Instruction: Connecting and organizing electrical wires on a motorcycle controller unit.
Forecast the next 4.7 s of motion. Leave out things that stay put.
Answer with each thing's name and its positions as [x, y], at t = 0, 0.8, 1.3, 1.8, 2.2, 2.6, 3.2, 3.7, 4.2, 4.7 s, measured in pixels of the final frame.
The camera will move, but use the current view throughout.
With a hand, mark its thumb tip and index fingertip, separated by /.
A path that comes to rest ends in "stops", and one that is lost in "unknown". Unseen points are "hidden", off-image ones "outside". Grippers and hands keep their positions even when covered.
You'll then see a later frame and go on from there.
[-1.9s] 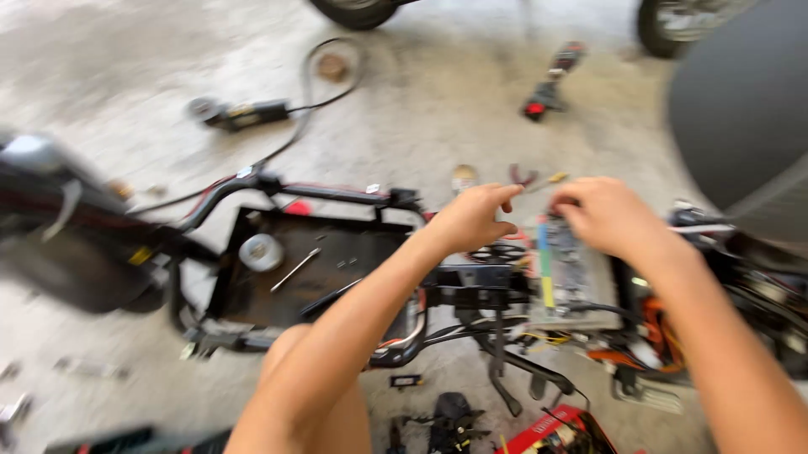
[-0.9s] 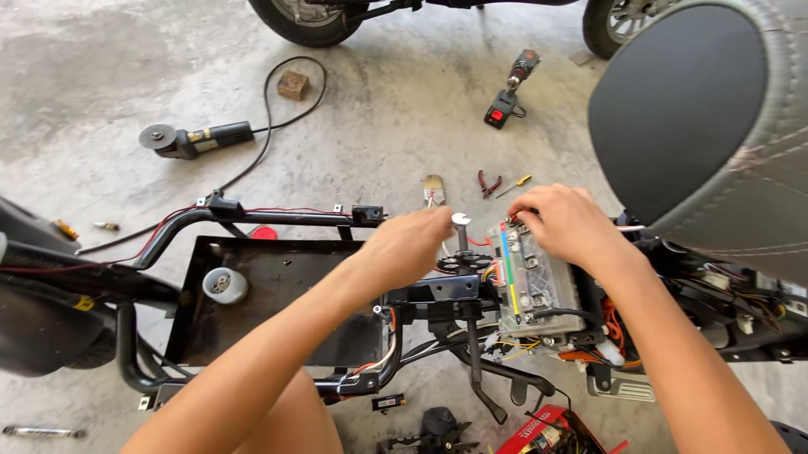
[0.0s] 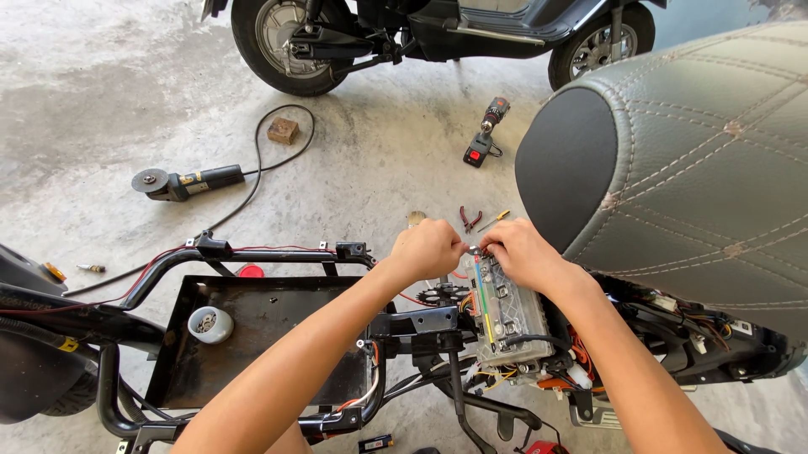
left hand: [465, 249]/[455, 255] [463, 254]/[463, 248] [463, 255]/[464, 250] [465, 258]/[465, 249] [459, 255]/[466, 254] [466, 249]/[475, 248] [464, 259]/[454, 263] [470, 255]/[457, 258] stops

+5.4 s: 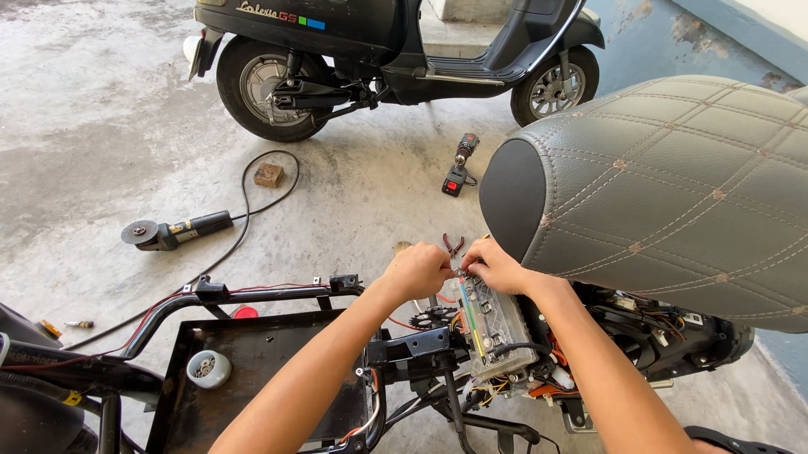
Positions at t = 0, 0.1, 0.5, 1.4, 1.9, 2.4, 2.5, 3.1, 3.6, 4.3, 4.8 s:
right hand: [470, 268]/[464, 269] [470, 267]/[465, 268] [470, 266]/[465, 268] [468, 268]/[463, 268] [486, 265]/[476, 253] [479, 267]/[473, 266] stops

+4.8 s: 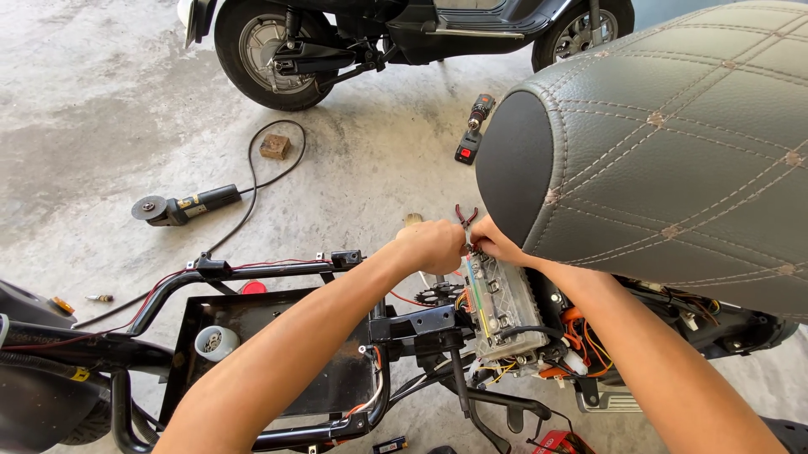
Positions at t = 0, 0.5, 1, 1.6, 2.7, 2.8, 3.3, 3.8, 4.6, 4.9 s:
black-sleeved cable with red end: [478, 245] [480, 244] [483, 244] [479, 242] [491, 238] [491, 238] [496, 233] [484, 231] [478, 227] [471, 228]
left hand: [457, 255]/[451, 257] [442, 262]/[450, 263] [473, 261]/[465, 263] [468, 253]/[461, 249] [468, 250]/[463, 248] [468, 250]/[464, 249] [460, 247]/[461, 243] [453, 251]/[451, 249] [444, 248]/[442, 248] [442, 247]/[439, 248]
right hand: [480, 244]/[476, 241] [481, 243]/[479, 243] [485, 245]/[482, 242] [479, 244]/[477, 240] [485, 243]/[481, 238] [485, 243]/[482, 235] [486, 245]/[484, 234] [478, 239]/[474, 230] [468, 236]/[466, 226] [465, 234]/[465, 226]

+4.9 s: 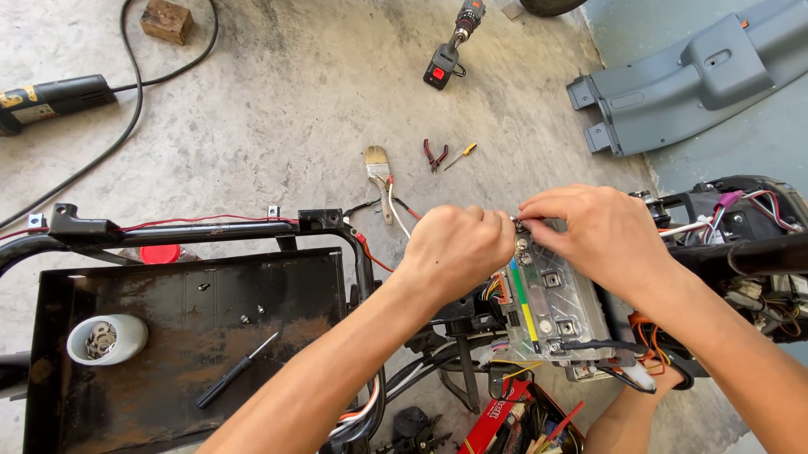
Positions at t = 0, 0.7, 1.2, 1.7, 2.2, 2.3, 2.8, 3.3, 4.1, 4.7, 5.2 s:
small silver wrench: [516, 224] [511, 229] [504, 220] [497, 212] [490, 203] [500, 215] [512, 224] [517, 226] [558, 218] [464, 193] [474, 215]
black-sleeved cable with red end: [537, 218] [528, 221] [536, 216] [542, 214] [541, 218] [542, 218] [558, 220] [549, 216] [583, 234] [539, 219] [528, 216]
left hand: [487, 239]/[483, 240] [489, 226]/[488, 218] [496, 233]/[497, 238] [487, 224]/[487, 221] [514, 230]/[500, 227] [510, 231]/[498, 226] [529, 234]/[522, 218] [523, 230]/[520, 217] [569, 235]/[562, 219] [500, 217]/[487, 213] [490, 230]/[482, 228]
right hand: [529, 227]/[526, 213] [520, 233]/[518, 219] [531, 228]/[525, 213] [528, 230]/[528, 213] [542, 228]/[526, 218] [544, 230]/[528, 218] [611, 178]/[591, 157] [560, 227]/[556, 216] [712, 413]/[689, 374] [622, 439]/[621, 415] [696, 384]/[672, 359]

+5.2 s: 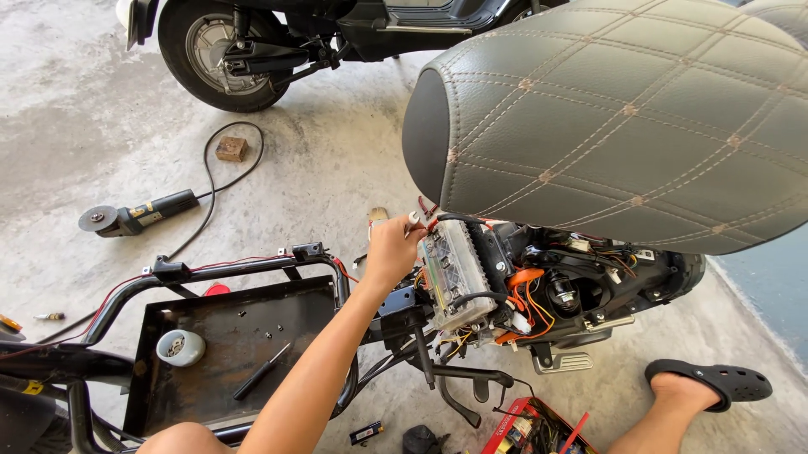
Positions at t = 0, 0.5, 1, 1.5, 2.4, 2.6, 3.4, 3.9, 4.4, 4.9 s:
small silver wrench: [410, 223] [389, 218] [384, 221] [401, 230] [404, 226] [407, 220] [399, 228] [393, 231] [412, 236] [409, 239]
black-sleeved cable with red end: [448, 217] [441, 213] [435, 217] [432, 215] [440, 210] [441, 210] [428, 212] stops
left hand: [423, 232]/[419, 232] [414, 227]/[410, 233] [408, 228]/[404, 228] [405, 229]/[406, 225] [422, 221]/[417, 214] [417, 220]/[415, 214] [409, 223]/[409, 215] [411, 229]/[408, 220] [408, 234]/[409, 226] [406, 239]/[408, 224]
right hand: [733, 371]/[710, 350] [727, 372]/[702, 352] [730, 370]/[706, 352] [728, 368]/[703, 351] [458, 225]/[458, 200] [452, 212]/[456, 213] [447, 215]/[435, 205] [430, 214]/[426, 199] [430, 216]/[424, 205] [438, 212]/[434, 200]

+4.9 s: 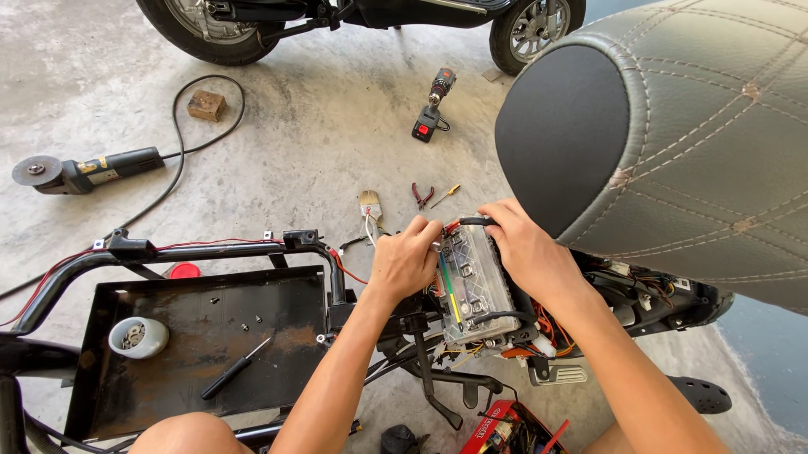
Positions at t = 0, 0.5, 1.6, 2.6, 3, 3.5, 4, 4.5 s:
small silver wrench: [436, 247] [437, 241] [422, 236] [426, 228] [424, 233] [388, 223] [402, 200] [415, 192]
black-sleeved cable with red end: [472, 221] [470, 222] [455, 223] [458, 220] [460, 222] [458, 219] [461, 210] [471, 220]
left hand: [432, 247]/[436, 230] [436, 242]/[432, 235] [427, 239]/[427, 233] [429, 233]/[426, 230] [431, 232]/[426, 228] [422, 228]/[421, 228] [437, 208]/[433, 217] [449, 215]/[437, 222]
right hand: [486, 227]/[480, 211] [539, 383]/[539, 365] [687, 385]/[662, 368] [686, 381]/[664, 364] [689, 379]/[666, 361] [692, 379]/[665, 360] [491, 383]/[494, 354] [486, 228]/[489, 211]

